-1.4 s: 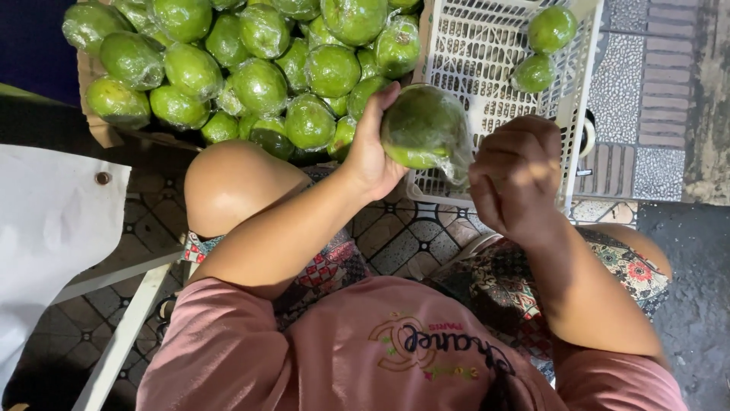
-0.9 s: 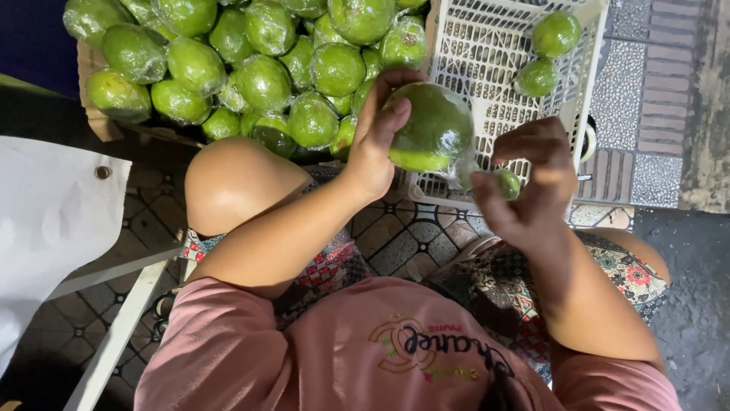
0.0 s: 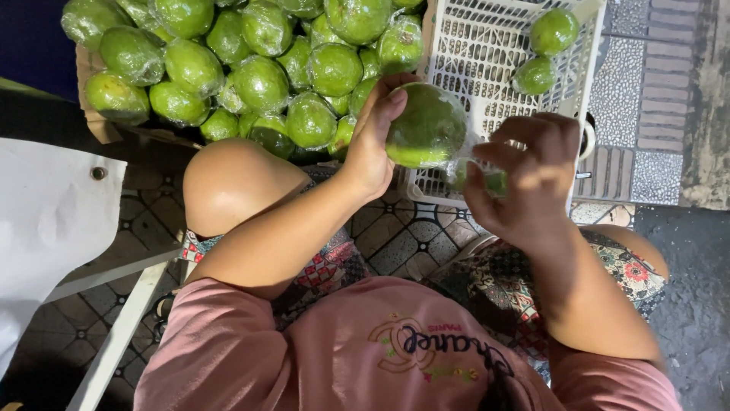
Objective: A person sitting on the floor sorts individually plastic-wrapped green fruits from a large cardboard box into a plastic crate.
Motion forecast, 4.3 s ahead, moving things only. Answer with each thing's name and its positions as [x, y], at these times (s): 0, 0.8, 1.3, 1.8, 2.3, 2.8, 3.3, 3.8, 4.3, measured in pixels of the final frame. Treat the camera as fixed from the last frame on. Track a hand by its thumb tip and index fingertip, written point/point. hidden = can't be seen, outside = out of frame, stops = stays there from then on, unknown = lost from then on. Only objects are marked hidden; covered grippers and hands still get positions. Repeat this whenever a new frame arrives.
plastic-wrapped green fruit: [424, 126] [420, 127] [422, 130] [433, 143] [463, 183] [463, 227] [440, 178] [450, 159] [459, 168]
left hand: [404, 101]/[417, 85] [392, 88]/[427, 105] [396, 90]/[434, 104] [416, 98]/[441, 119] [463, 179]/[488, 117] [456, 190]/[481, 194] [419, 127]/[434, 134] [415, 103]/[430, 107] [424, 120]/[423, 129]
right hand: [477, 156]/[484, 150] [453, 176]/[484, 165] [472, 194]/[495, 131] [471, 163]/[473, 155] [477, 166]/[472, 173] [470, 189]/[462, 203] [438, 166]/[451, 124] [423, 197]/[452, 119] [517, 156]/[445, 133]

